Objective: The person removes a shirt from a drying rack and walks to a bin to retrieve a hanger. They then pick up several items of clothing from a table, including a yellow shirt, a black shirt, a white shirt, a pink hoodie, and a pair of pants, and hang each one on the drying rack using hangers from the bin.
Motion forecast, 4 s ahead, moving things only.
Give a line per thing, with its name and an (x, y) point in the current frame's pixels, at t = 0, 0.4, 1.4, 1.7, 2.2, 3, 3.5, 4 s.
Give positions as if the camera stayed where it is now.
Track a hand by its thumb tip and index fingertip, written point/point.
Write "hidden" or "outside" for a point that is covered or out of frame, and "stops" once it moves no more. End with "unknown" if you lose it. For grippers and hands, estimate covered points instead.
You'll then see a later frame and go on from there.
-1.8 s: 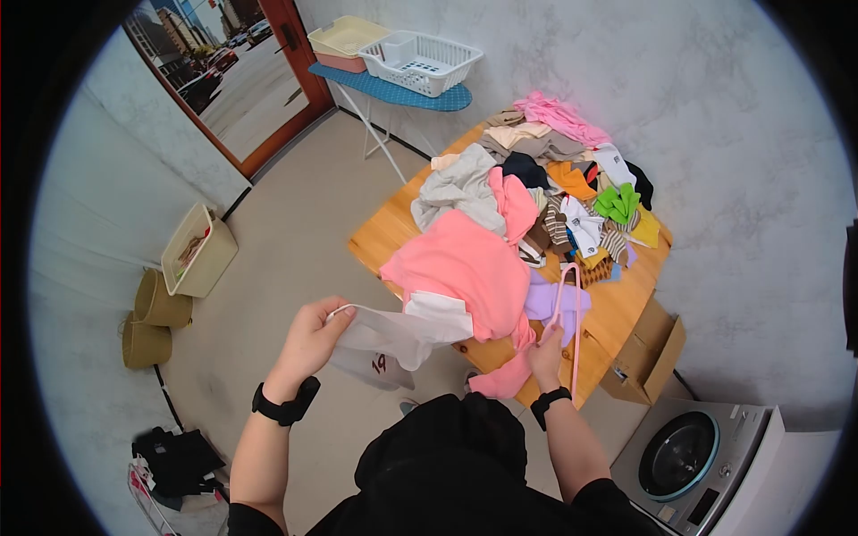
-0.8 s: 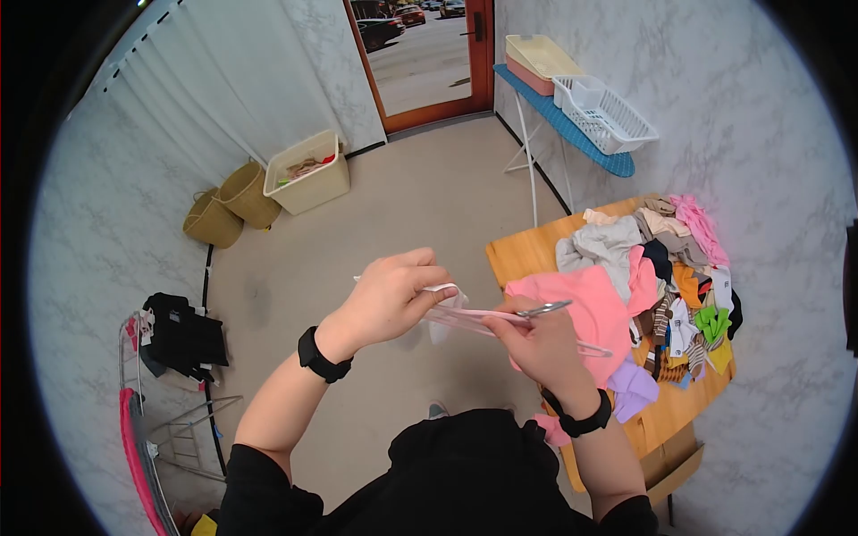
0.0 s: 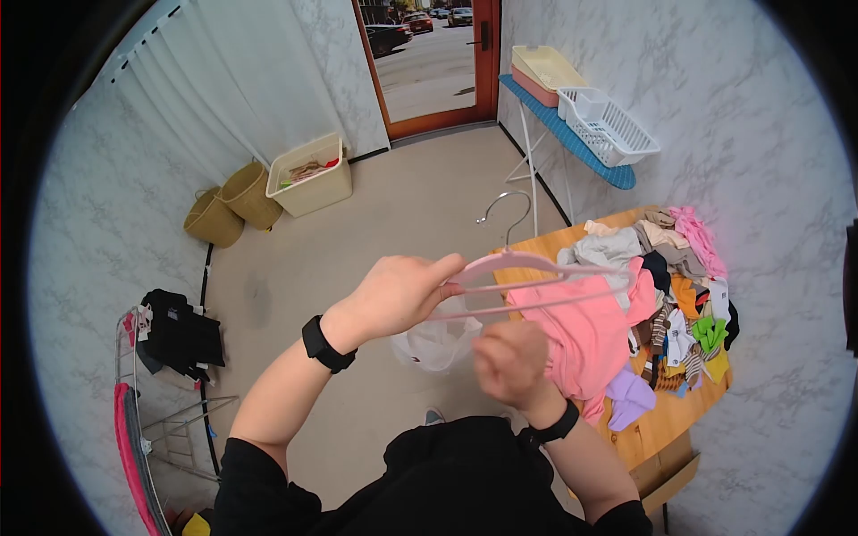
white T-shirt printed 1997: (436, 340) (419, 325) (332, 325) (299, 341) (234, 468) outside outside outside
pink hanger with metal hook: (509, 272) (430, 240) (320, 283) (290, 298) (218, 424) outside outside outside
left hand: (455, 293)/(453, 278) (392, 271)/(384, 262) (288, 301)/(288, 297) (249, 363)/(202, 348) (204, 509)/(201, 502) outside outside outside
right hand: (467, 353)/(476, 333) (494, 332)/(499, 322) (426, 286)/(421, 257) (380, 292)/(384, 285) (251, 391)/(252, 385) outside outside outside

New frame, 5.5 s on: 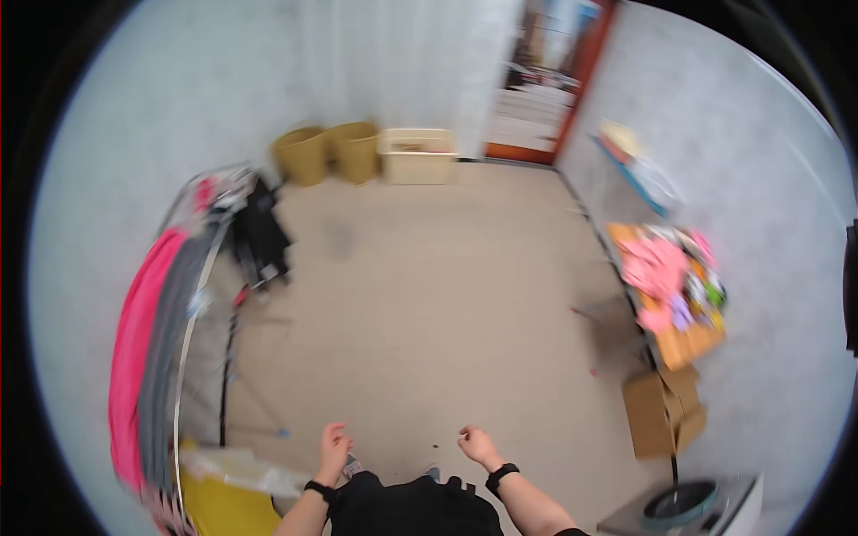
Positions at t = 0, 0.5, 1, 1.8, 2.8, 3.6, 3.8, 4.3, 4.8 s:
left hand: (345, 438)/(343, 425) (417, 391)/(416, 389) (485, 292)/(485, 295) (448, 210)/(448, 213) (391, 143)/(392, 145) (391, 138)/(391, 141) (388, 125)/(387, 126) (397, 140)/(396, 141) (386, 143)/(387, 145)
right hand: (460, 440)/(461, 432) (554, 427)/(559, 425) (587, 355)/(591, 353) (539, 223)/(538, 226) (437, 146)/(437, 149) (410, 152)/(409, 153) (411, 139)/(409, 140) (415, 150)/(416, 147) (411, 156)/(411, 157)

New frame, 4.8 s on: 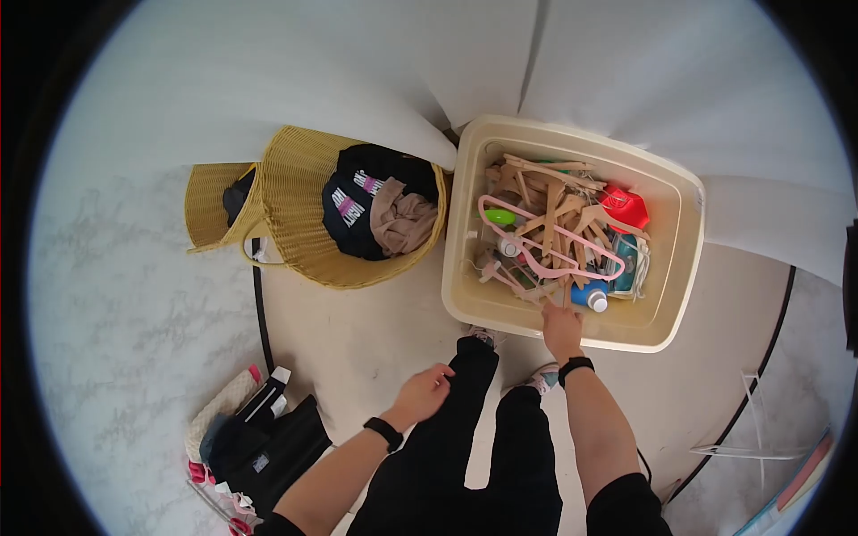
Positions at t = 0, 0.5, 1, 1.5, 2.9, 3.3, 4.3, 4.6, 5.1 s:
pink hanger with metal hook: (526, 288) (503, 359) (515, 380) (578, 443) outside outside outside outside outside
left hand: (446, 384)/(450, 375) (447, 365)/(443, 343) (485, 319)/(464, 283) (554, 408)/(562, 400) outside outside outside outside outside
right hand: (545, 318)/(547, 314) (528, 423)/(526, 423) (530, 427)/(526, 425) (577, 477)/(577, 474) outside outside outside outside outside

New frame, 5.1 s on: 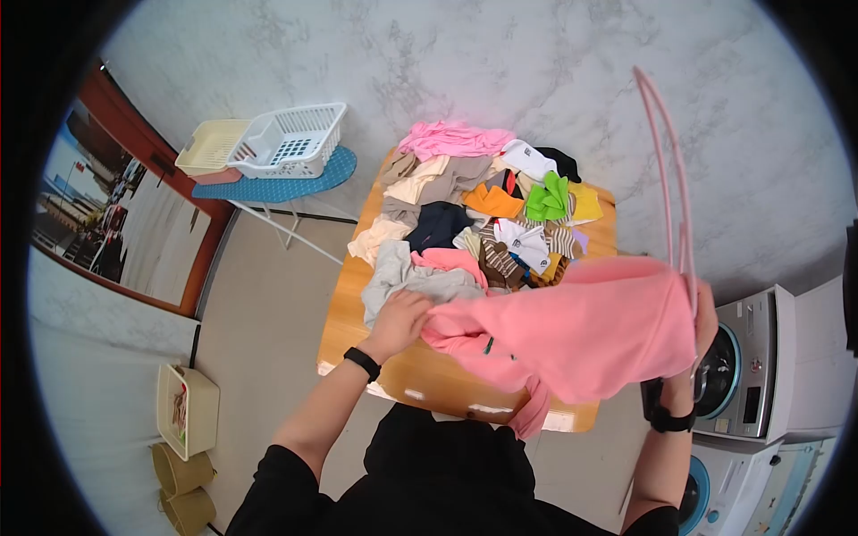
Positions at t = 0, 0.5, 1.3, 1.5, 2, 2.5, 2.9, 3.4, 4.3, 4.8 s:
pink hoodie: (576, 328) (535, 252) (441, 217) (479, 261) (455, 308) (451, 317) (434, 184) (419, 225) (420, 316) (424, 343)
pink hanger with metal hook: (681, 248) (823, 145) (728, 148) (674, 292) (589, 337) (485, 259) outside outside (519, 278) (481, 311)
left hand: (431, 316)/(432, 309) (291, 155)/(273, 131) (202, 82)/(214, 66) (341, 228)/(337, 169) (394, 320)/(395, 318) (471, 268)/(477, 256) (400, 218)/(322, 178) (363, 171)/(373, 144) (345, 244)/(361, 219) (375, 290)/(404, 251)
right hand: (672, 296)/(676, 278) (827, 203)/(819, 175) (759, 181)/(747, 173) (664, 258)/(667, 265) (589, 347)/(594, 347) (457, 299)/(478, 271) outside outside (569, 285)/(570, 281) (406, 328)/(415, 304)

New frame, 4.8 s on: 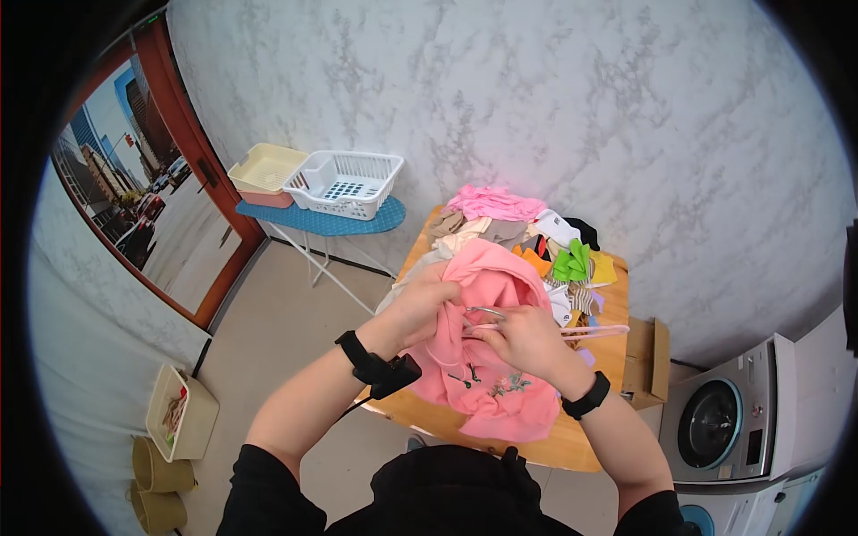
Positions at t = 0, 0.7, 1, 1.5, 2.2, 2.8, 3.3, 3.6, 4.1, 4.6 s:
pink hoodie: (489, 348) (473, 356) (472, 358) (455, 329) (444, 332) (432, 324) (428, 336) (434, 342) (432, 333) (414, 333)
pink hanger with metal hook: (536, 324) (484, 290) (479, 297) (444, 315) (414, 303) (402, 299) (400, 310) (422, 308) (357, 311) (360, 321)
left hand: (461, 298)/(487, 272) (439, 308)/(437, 279) (423, 318)/(424, 300) (404, 337)/(413, 336) (378, 312)/(381, 333) (371, 316)/(366, 303) (390, 328)/(389, 318) (427, 314)/(430, 294) (436, 312)/(447, 310) (443, 352)/(450, 334)
right hand: (478, 333)/(484, 319) (538, 341)/(555, 328) (513, 351)/(509, 346) (523, 262)/(514, 249) (546, 212)/(538, 206) (482, 222)/(477, 217) (458, 257)/(455, 247) (467, 257)/(463, 250) (510, 238)/(508, 232) (464, 260)/(471, 242)

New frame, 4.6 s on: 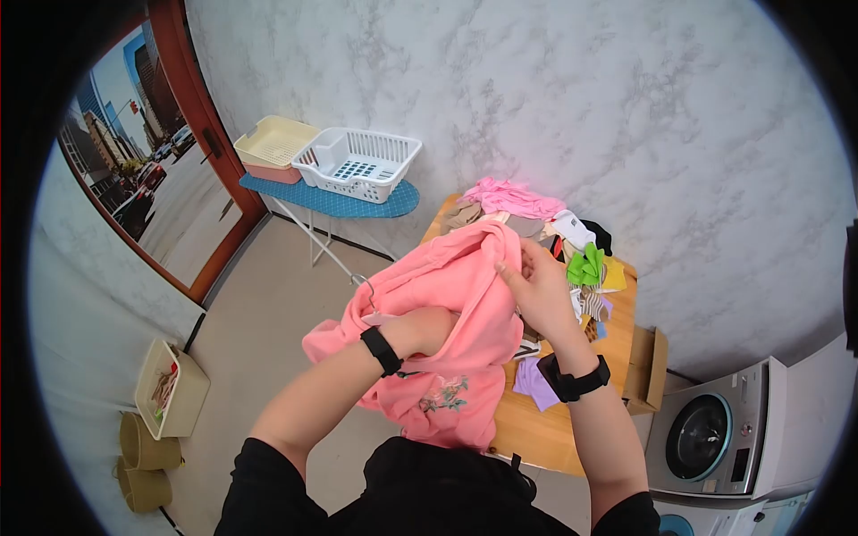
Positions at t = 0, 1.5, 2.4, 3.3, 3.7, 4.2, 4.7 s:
pink hoodie: (436, 335) (306, 519) hidden hidden hidden hidden hidden
pink hanger with metal hook: (375, 316) (340, 481) hidden hidden hidden hidden hidden
left hand: (463, 356)/(470, 336) (240, 494)/(233, 498) unknown
right hand: (499, 263)/(506, 244) (339, 442)/(311, 399) outside unknown

